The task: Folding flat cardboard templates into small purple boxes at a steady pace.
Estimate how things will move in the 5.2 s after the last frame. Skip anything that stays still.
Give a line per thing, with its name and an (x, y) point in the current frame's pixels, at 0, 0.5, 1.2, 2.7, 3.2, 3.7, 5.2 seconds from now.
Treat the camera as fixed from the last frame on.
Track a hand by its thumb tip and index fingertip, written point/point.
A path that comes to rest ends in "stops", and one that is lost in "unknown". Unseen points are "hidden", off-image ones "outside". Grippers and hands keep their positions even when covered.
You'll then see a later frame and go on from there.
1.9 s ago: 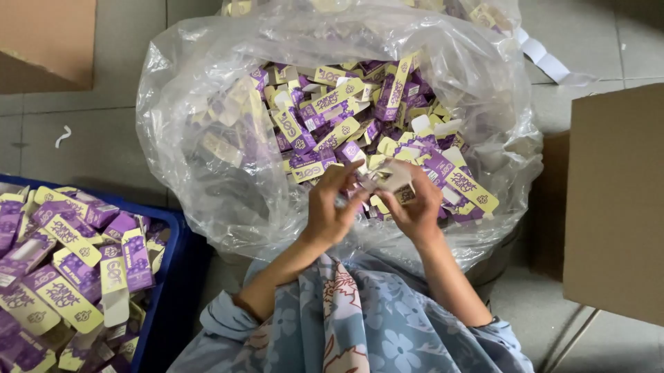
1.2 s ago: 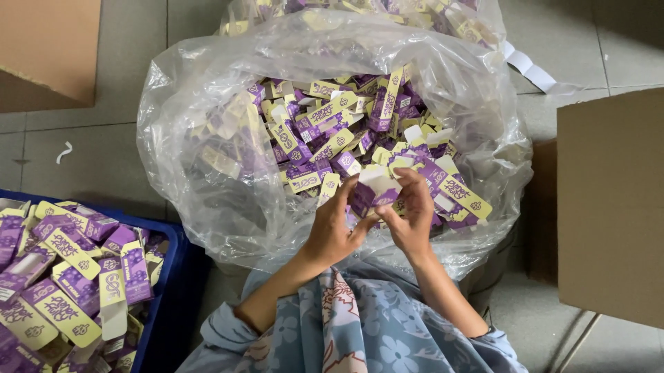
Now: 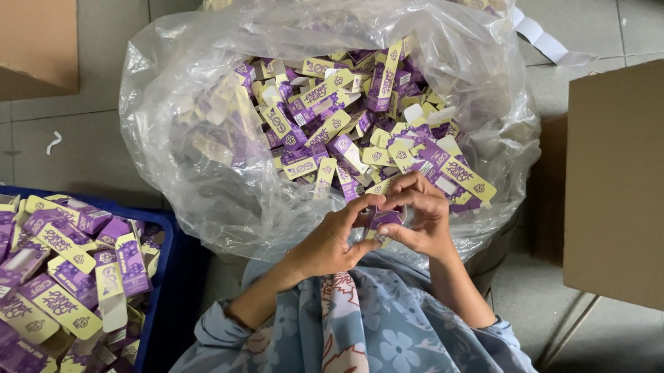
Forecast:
purple and yellow carton: (384, 219) (386, 210) (375, 202) (367, 192) (356, 180) (358, 177) (277, 102)
left hand: (379, 245)/(384, 198) (375, 229)/(392, 198) (370, 221)/(383, 211) (361, 193)/(368, 185) (359, 196)/(371, 191) (357, 191)/(370, 183) (338, 197)/(334, 178)
right hand: (375, 226)/(385, 207) (385, 228)/(394, 210) (380, 220)/(383, 212) (376, 204)/(373, 197) (375, 205)/(377, 204) (370, 193)/(391, 168) (379, 141)/(379, 130)

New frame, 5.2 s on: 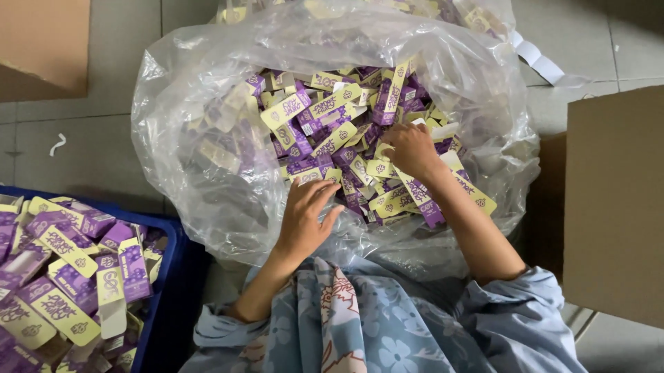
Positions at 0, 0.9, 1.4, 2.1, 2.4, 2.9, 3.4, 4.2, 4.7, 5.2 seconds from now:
purple and yellow carton: (420, 194) (385, 239) (378, 213) (364, 212) (351, 200) (347, 197) (349, 210) (354, 207) (352, 185) (361, 202)
purple and yellow carton: hidden hidden (403, 195) (448, 176) stops
left hand: (342, 206)/(339, 187) (404, 248)/(416, 239) (372, 203)/(400, 209) (355, 193)/(389, 200) (350, 191)/(371, 193) (360, 202)/(355, 178) (365, 226)/(362, 183) (366, 207)/(357, 204) (357, 206)/(278, 157) (376, 207)/(357, 168)
right hand: (382, 152)/(382, 142) (406, 189)/(407, 183) (389, 211)/(398, 183) (485, 166)/(526, 148) (361, 224)/(372, 181) (347, 231)/(359, 181) (360, 228)/(366, 182) (371, 217)/(371, 197) (369, 210)/(377, 190) (357, 203)/(381, 166)

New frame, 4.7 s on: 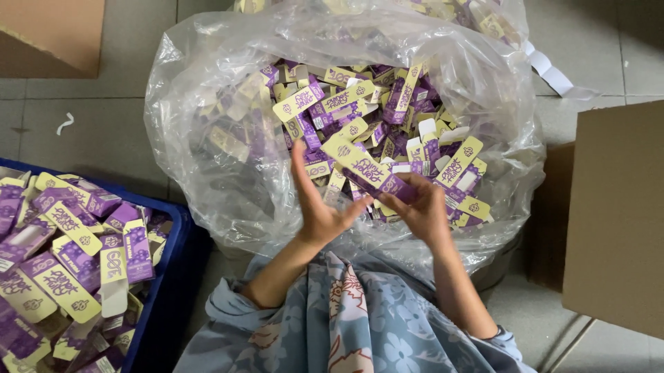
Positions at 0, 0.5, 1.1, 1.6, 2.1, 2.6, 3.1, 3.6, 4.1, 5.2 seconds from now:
purple and yellow carton: (369, 173) (377, 188) (387, 196) (385, 193) (382, 195) (374, 196) (373, 207) (373, 212) stops
left hand: (369, 197)/(294, 144) (386, 200)/(370, 161) (381, 210)/(387, 169) (388, 215)/(373, 162) (389, 223)/(373, 160) (383, 210)/(377, 176) (388, 214)/(365, 191) (381, 222)/(367, 205) (380, 227)/(381, 220) (388, 224)/(378, 194)
right hand: (377, 203)/(387, 184) (368, 195)/(394, 160) (395, 206)/(410, 163) (385, 196)/(393, 173) (384, 197)/(404, 165) (364, 209)/(385, 175) (370, 217)/(391, 202) (374, 226)/(388, 206) (371, 234)/(380, 223) (381, 223)/(396, 213)

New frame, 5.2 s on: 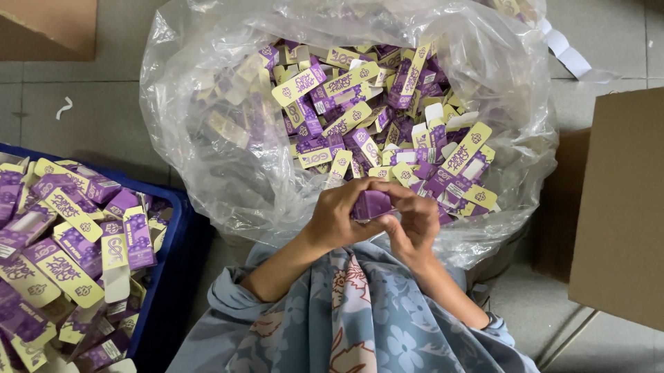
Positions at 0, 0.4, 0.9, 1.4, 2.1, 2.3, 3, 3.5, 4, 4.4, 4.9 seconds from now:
purple and yellow carton: (371, 205) (368, 209) (373, 205) (371, 206) (368, 209) (369, 211) (365, 211) (375, 213) (357, 187) (361, 196) (384, 199)
left hand: (390, 216)/(380, 185) (388, 221)/(378, 186) (388, 216)/(373, 211) (389, 214)/(369, 210) (376, 209)/(366, 205) (374, 207)/(367, 204) (367, 207)/(368, 201) (379, 209)/(378, 201) (371, 191)/(366, 170) (350, 171)/(369, 173) (367, 166)/(387, 179)
right hand: (382, 215)/(398, 204) (373, 223)/(385, 207) (380, 221)/(382, 211) (381, 218)/(381, 206) (377, 220)/(375, 207) (383, 212)/(380, 209) (375, 215)/(376, 210) (379, 220)/(389, 202) (410, 186)/(410, 177) (376, 200)/(377, 180) (386, 197)/(391, 192)

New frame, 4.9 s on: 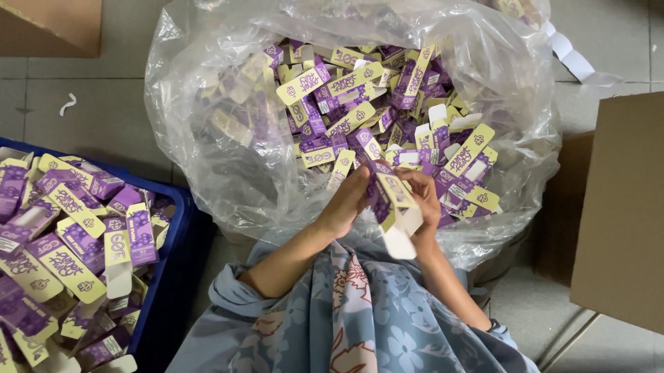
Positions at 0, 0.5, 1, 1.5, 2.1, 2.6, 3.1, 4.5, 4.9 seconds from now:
purple and yellow carton: (388, 199) (382, 200) (379, 192) (382, 192) (419, 170) (414, 174) (395, 171) (311, 56) (311, 56)
purple and yellow carton: (467, 163) (467, 163) (467, 163) (467, 163) (467, 163) (467, 163) (467, 163) (370, 197) (331, 185)
left hand: (372, 166)/(391, 179) (365, 170)/(390, 171) (360, 164)/(384, 170) (360, 165)/(385, 172) (388, 189)/(394, 170) (382, 188)/(382, 164) (372, 194)/(372, 167) (409, 212)/(418, 190) (361, 194)/(360, 187)
right hand: (390, 197)/(395, 192) (370, 191)/(378, 162) (395, 184)/(389, 182) (380, 186)/(370, 169) (411, 183)/(393, 175) (412, 182)/(382, 167) (397, 186)/(372, 173) (386, 201)/(393, 194) (384, 194)/(384, 181)

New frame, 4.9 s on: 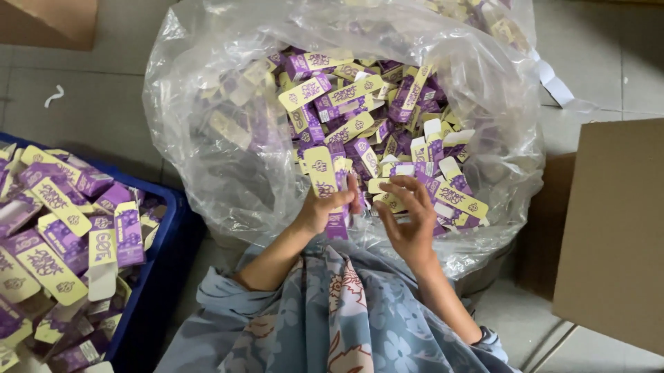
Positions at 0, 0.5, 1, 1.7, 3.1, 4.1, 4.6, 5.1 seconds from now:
purple and yellow carton: (328, 189) (351, 210) (376, 221) (358, 189) (363, 191) (377, 209) (374, 222) (376, 225)
purple and yellow carton: (410, 94) (410, 94) (409, 91) (438, 87) stops
left hand: (356, 198)/(355, 192) (373, 223)/(363, 206) (395, 242)/(386, 219) (360, 196)/(353, 173) (387, 212)/(360, 186) (384, 228)/(379, 199) (382, 240)/(365, 216) (382, 245)/(372, 226)
right hand: (379, 200)/(379, 187) (353, 226)/(363, 224) (396, 94)/(420, 84) (369, 232)/(388, 216) (355, 225)/(391, 176) (371, 225)/(391, 184) (372, 243)/(396, 209) (370, 245)/(387, 233)

